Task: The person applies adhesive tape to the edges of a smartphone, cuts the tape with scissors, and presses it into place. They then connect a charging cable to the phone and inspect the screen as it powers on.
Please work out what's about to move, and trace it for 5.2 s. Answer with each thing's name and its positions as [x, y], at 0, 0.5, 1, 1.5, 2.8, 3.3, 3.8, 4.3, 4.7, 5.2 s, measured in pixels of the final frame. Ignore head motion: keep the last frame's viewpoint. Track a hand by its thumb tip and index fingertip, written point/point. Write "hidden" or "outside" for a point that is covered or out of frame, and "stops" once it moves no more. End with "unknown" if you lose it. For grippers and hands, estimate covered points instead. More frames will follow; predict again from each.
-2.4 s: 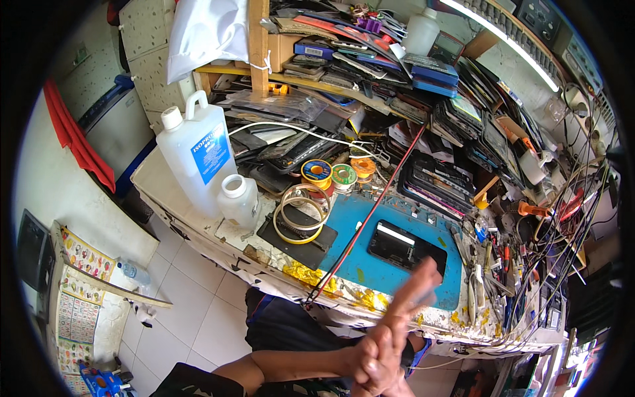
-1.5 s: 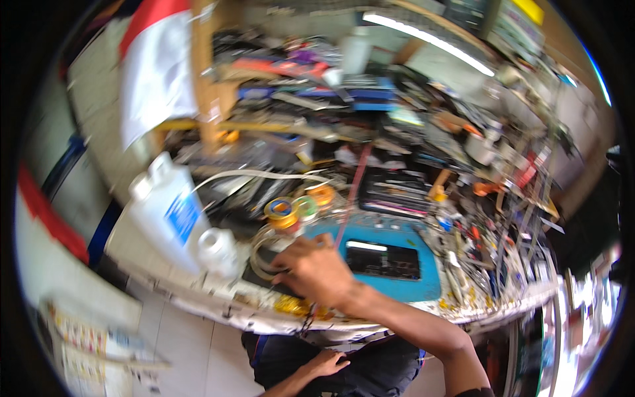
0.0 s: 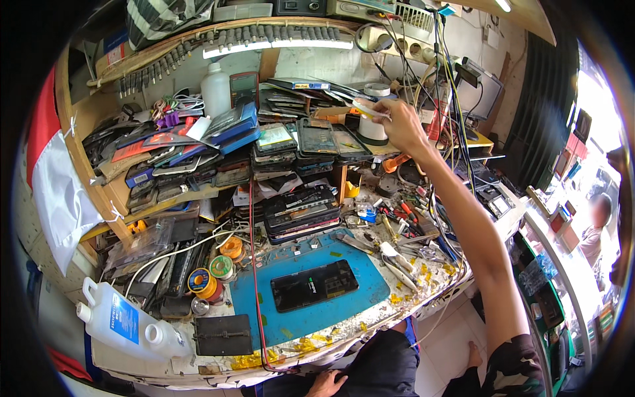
white tissue wad: [388, 249] [388, 249] [388, 249] [388, 249] [388, 249] [381, 255] [410, 241] stops
left hand: [347, 377]/[340, 372] [344, 377]/[337, 373] [343, 377]/[337, 373] [343, 378]/[337, 373] outside [352, 385]/[349, 381] [347, 379]/[344, 378] [355, 373]/[342, 384] [352, 369]/[343, 377] [350, 368]/[344, 373]
right hand: [377, 118]/[375, 109] [379, 118]/[378, 109] [377, 115]/[382, 110] [376, 110]/[380, 101] [400, 271]/[406, 258] [385, 267]/[388, 256] [410, 266]/[412, 256] [350, 299]/[342, 270] [247, 306]/[220, 293] [221, 294]/[200, 291]

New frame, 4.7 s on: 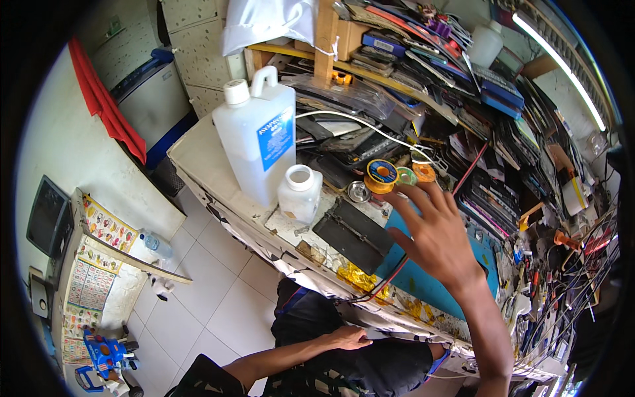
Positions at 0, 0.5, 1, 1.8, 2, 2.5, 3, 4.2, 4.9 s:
metal flip-top dispenser cap: [358, 192] [358, 192] [358, 192] [361, 190] [361, 156] [307, 166] stops
left hand: [371, 344]/[357, 342] [372, 342]/[361, 339] [371, 343]/[361, 340] [369, 343]/[360, 340] [368, 342]/[358, 340] [312, 218]/[278, 185] [327, 202]/[288, 168] stops
right hand: [400, 232]/[396, 201] [379, 199]/[365, 180] [376, 214]/[369, 187] [365, 213]/[348, 174] [354, 174]/[366, 155] [306, 188]/[324, 160] [314, 195]/[315, 156] [315, 185]/[295, 152] [315, 184]/[314, 161]

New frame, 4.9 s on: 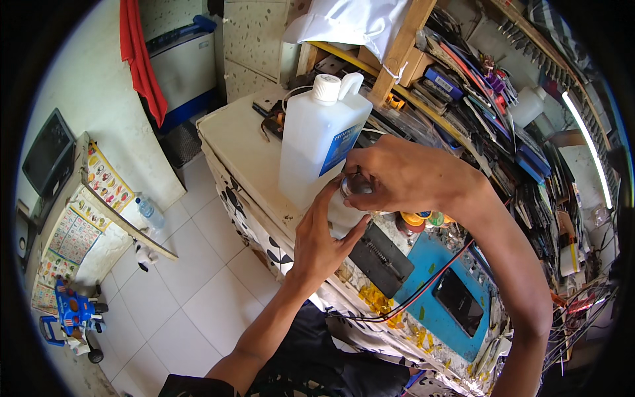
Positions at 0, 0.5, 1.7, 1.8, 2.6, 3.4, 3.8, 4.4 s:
right hand: [365, 202]/[366, 179] [367, 211]/[344, 180] [356, 207]/[366, 189] [349, 208]/[368, 189] [351, 208]/[372, 190] [349, 208]/[366, 185] [360, 212]/[356, 186] [354, 205]/[369, 182]

